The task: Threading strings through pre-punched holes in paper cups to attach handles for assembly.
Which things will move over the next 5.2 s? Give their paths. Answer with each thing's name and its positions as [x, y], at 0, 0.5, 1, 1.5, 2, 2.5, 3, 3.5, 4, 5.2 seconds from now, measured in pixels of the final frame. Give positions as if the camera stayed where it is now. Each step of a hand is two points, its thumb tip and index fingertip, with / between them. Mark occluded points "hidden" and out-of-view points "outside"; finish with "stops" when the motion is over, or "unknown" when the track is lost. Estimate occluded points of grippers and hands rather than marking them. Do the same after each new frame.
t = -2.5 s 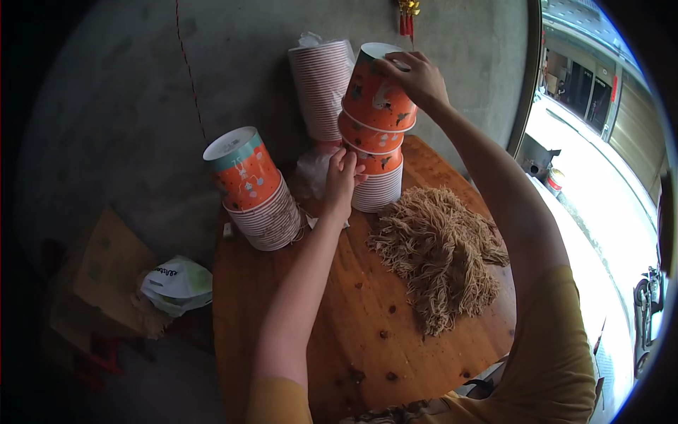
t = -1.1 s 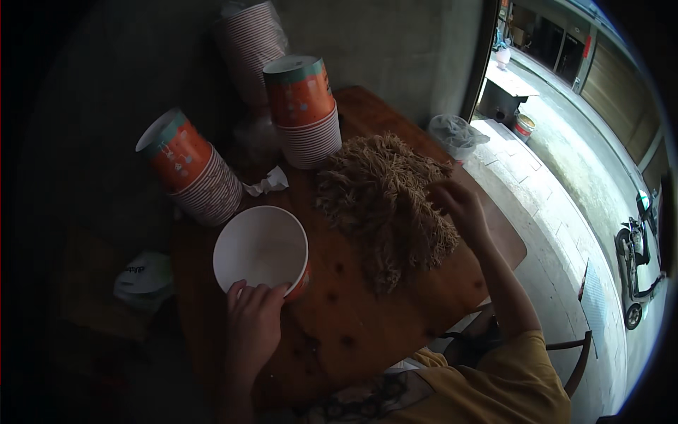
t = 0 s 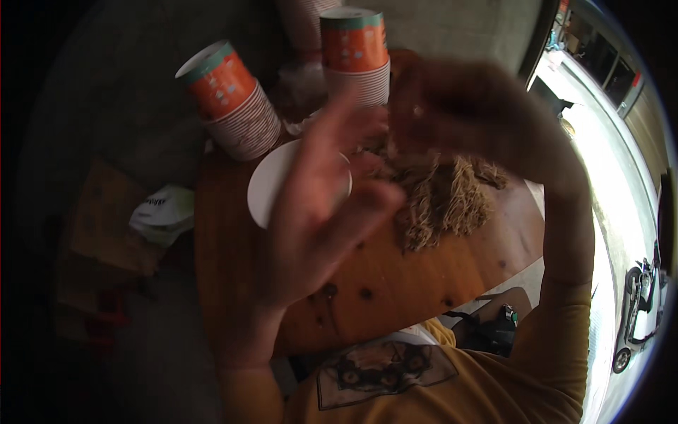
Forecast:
orange paper cup with white inside: [278, 185] [278, 185] [278, 185] [329, 175] [338, 172] [338, 175] [339, 180] [340, 184] [338, 181] [349, 178]
piece of brown twine: hidden [382, 251] [363, 265] [366, 229] [354, 219] [355, 220] [358, 222] [372, 224] [389, 226] [397, 204]
left hand: [393, 188]/[368, 99] [348, 280]/[353, 287] [357, 275]/[352, 267] [320, 215]/[327, 189] [337, 218]/[346, 185] [344, 226]/[357, 194] unknown
right hand: [415, 136]/[414, 137] [424, 226]/[425, 222] [368, 266]/[369, 266] [367, 226]/[376, 228] [363, 215]/[372, 217] [366, 221]/[379, 221] [369, 222]/[382, 223] [376, 228]/[385, 227] [417, 230]/[421, 224] [409, 186]/[408, 172]

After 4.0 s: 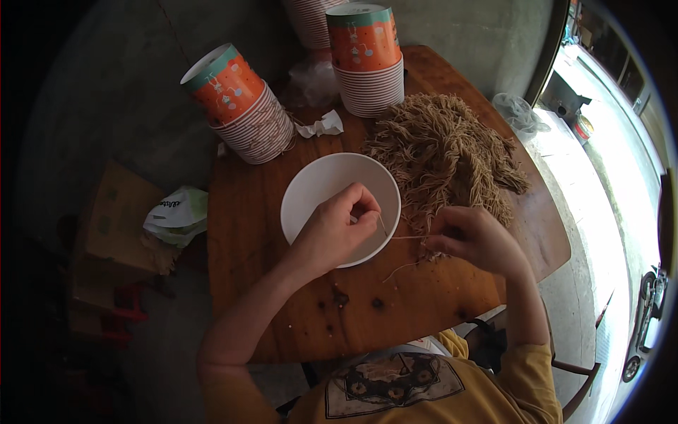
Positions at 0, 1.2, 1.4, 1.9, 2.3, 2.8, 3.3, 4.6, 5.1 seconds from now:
orange paper cup with white inside: [339, 204] [352, 205] [355, 207] [358, 205] [358, 204] [357, 210] [357, 207] stops
piece of brown twine: [404, 237] [412, 215] [416, 211] [412, 218] [411, 221] [426, 232] [419, 240] [416, 235] [419, 239]
left hand: [374, 215]/[372, 214] [406, 220]/[412, 220] [412, 219]/[418, 219] [406, 218]/[410, 210] [411, 229]/[415, 209] [418, 240]/[418, 213] [408, 240]/[408, 212] [402, 236]/[410, 220] [409, 237]/[413, 233]
right hand: [433, 242]/[438, 236] [426, 196]/[425, 181] [427, 223]/[430, 212] [418, 244]/[415, 229] [430, 222]/[418, 204] [435, 230]/[430, 220] [420, 242]/[423, 230] [417, 241]/[424, 240] [416, 245]/[423, 238]

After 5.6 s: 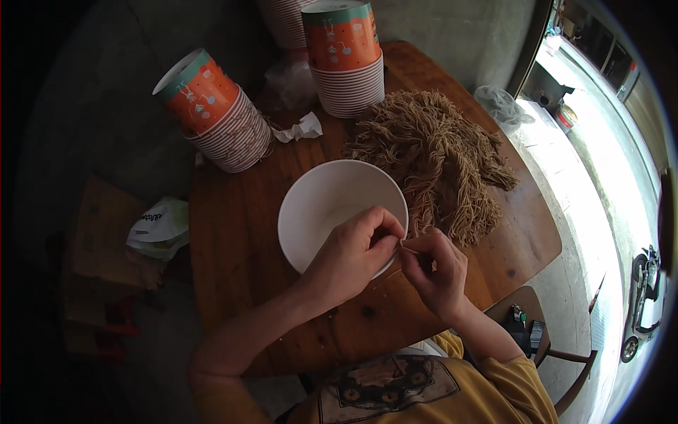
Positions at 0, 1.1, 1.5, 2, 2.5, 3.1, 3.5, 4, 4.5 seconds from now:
orange paper cup with white inside: [341, 214] [345, 217] [346, 217] [347, 217] [352, 216] [351, 217] stops
piece of brown twine: [403, 243] [412, 240] [415, 230] [401, 209] [415, 224] [413, 227] [416, 230] [420, 227] [419, 240]
left hand: [393, 239]/[393, 233] [405, 246]/[406, 238] [408, 233]/[405, 227] [414, 238]/[420, 228] [413, 231]/[414, 225] [405, 231]/[407, 224] [409, 238]/[411, 227] [416, 239]/[412, 227] [409, 238]/[405, 227]
right hand: [403, 252]/[409, 248] [423, 233]/[416, 240] [424, 228]/[429, 222] [404, 208]/[404, 202] [426, 243]/[428, 234] [407, 255]/[415, 247] [406, 254]/[420, 250] [433, 232]/[430, 214] [424, 244]/[426, 235]

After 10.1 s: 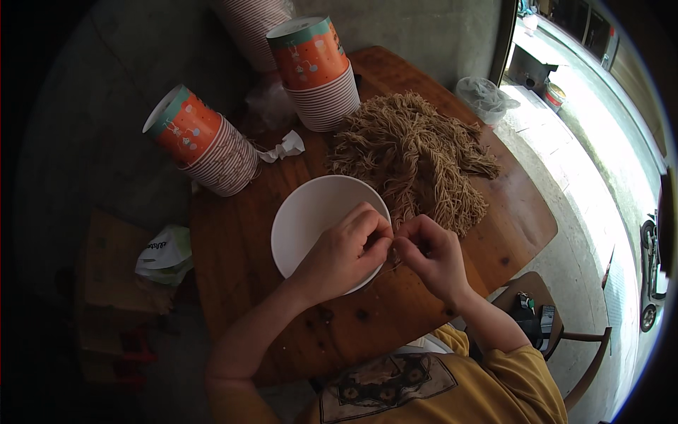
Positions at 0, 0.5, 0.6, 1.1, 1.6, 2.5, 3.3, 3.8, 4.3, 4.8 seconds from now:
left hand: [383, 242]/[381, 237] [386, 245]/[386, 237] [388, 242]/[386, 236] [389, 245]/[390, 236] [390, 241]/[391, 236] [393, 252]/[383, 244] [388, 248]/[378, 243] [385, 246]/[378, 241] stops

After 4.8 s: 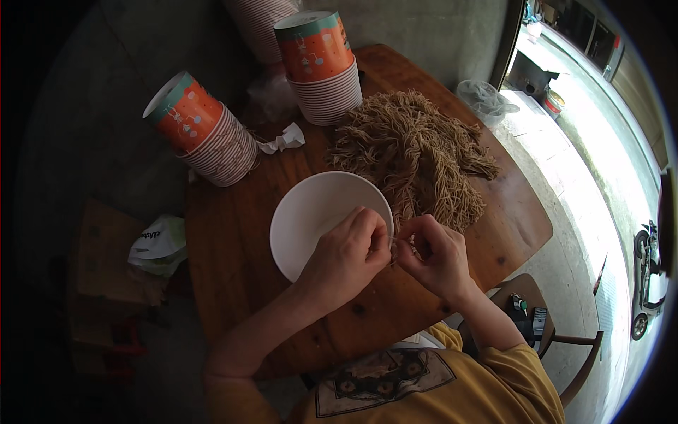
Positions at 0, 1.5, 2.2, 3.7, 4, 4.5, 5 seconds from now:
orange paper cup with white inside: [331, 225] [331, 225] [332, 226] [304, 227] [296, 230] [302, 231] [309, 224]
piece of brown twine: [393, 245] [398, 242] [396, 241] [365, 278] [346, 280] [338, 277] [310, 253]
left hand: [382, 241]/[377, 234] [388, 239]/[382, 232] [381, 239]/[376, 234] [348, 268]/[345, 264] [324, 277]/[322, 270] [334, 283]/[326, 280] [285, 277]/[286, 272]
right hand: [398, 245]/[406, 235] [406, 243]/[409, 231] [409, 241]/[408, 243] [401, 253]/[395, 250] [371, 269]/[363, 266] [332, 238]/[326, 238] [414, 183]/[393, 198]

